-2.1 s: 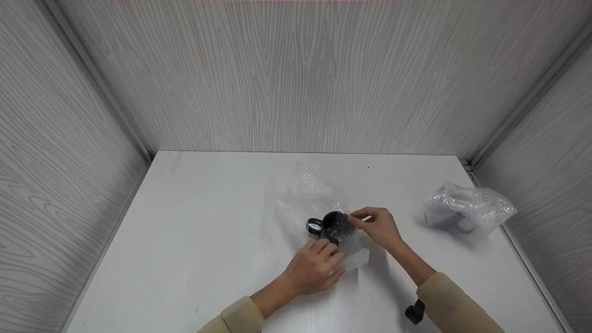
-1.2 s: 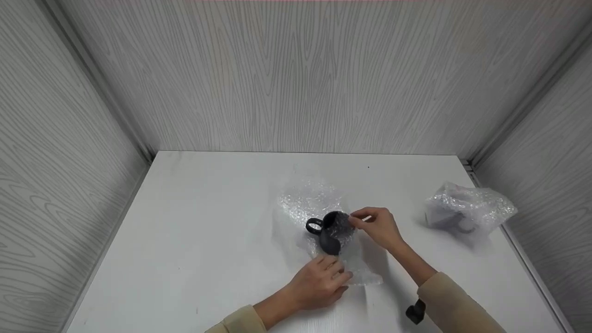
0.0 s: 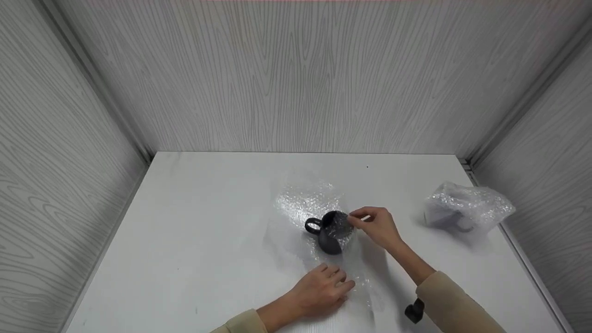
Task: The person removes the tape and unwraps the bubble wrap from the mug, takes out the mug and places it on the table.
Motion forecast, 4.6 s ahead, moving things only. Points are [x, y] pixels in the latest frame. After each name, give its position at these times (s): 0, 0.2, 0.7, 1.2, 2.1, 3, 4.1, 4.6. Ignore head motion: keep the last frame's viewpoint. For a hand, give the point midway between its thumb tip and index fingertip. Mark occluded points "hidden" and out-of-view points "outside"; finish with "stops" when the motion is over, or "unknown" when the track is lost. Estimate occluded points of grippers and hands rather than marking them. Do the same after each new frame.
left hand: [346, 283] [345, 283] [348, 285] [333, 259] [323, 232] stops

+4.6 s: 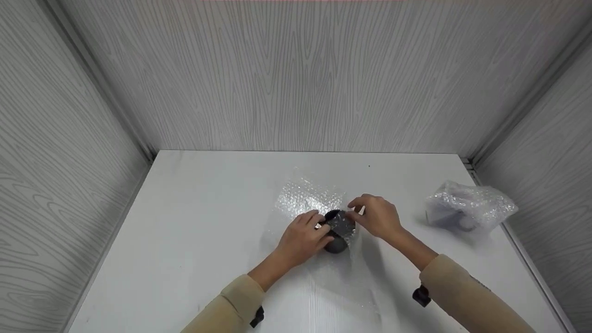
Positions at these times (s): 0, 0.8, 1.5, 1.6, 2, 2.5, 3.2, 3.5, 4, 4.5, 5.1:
right hand: [344, 206] [358, 205] [367, 205] [368, 206] [373, 207] [375, 210] [382, 201] [381, 199] [372, 211] [361, 232] [358, 243]

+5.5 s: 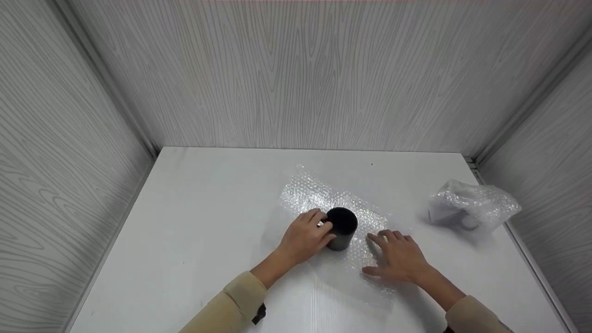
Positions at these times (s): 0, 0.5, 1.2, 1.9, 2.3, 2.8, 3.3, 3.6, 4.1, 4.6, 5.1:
left hand: [328, 227] [328, 226] [337, 219] [340, 218] stops

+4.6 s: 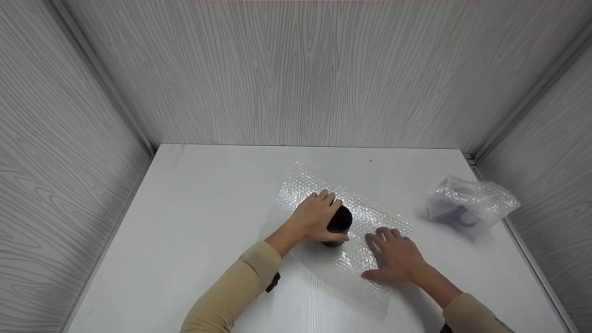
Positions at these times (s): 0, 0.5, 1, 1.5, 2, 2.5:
black mug: [336, 226] [336, 226] [335, 225] [330, 221] [316, 213] [288, 210]
left hand: [339, 216] [340, 218] [337, 218] [331, 211] [316, 201] [286, 198]

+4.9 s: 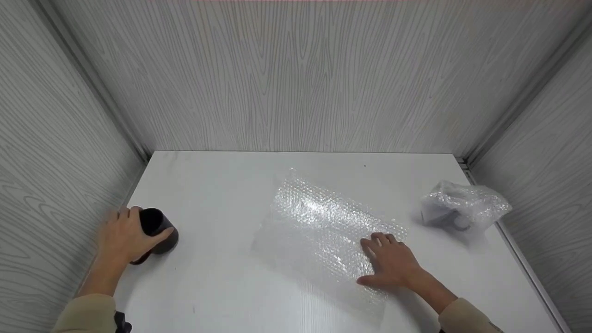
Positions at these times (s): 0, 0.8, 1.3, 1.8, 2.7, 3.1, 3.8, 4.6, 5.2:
left hand: [152, 216] [153, 220] [153, 219] [159, 214] [232, 217] [267, 228] [286, 247] [294, 257] [298, 260]

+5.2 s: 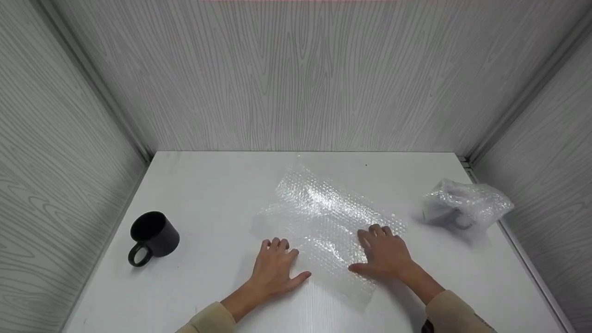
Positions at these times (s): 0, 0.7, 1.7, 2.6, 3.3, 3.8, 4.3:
left hand: [299, 259] [296, 254] [294, 236] [291, 222] [289, 216] [296, 229] [292, 249]
right hand: [349, 246] [351, 244] [355, 252] [352, 260] [347, 262] [346, 261] [347, 258]

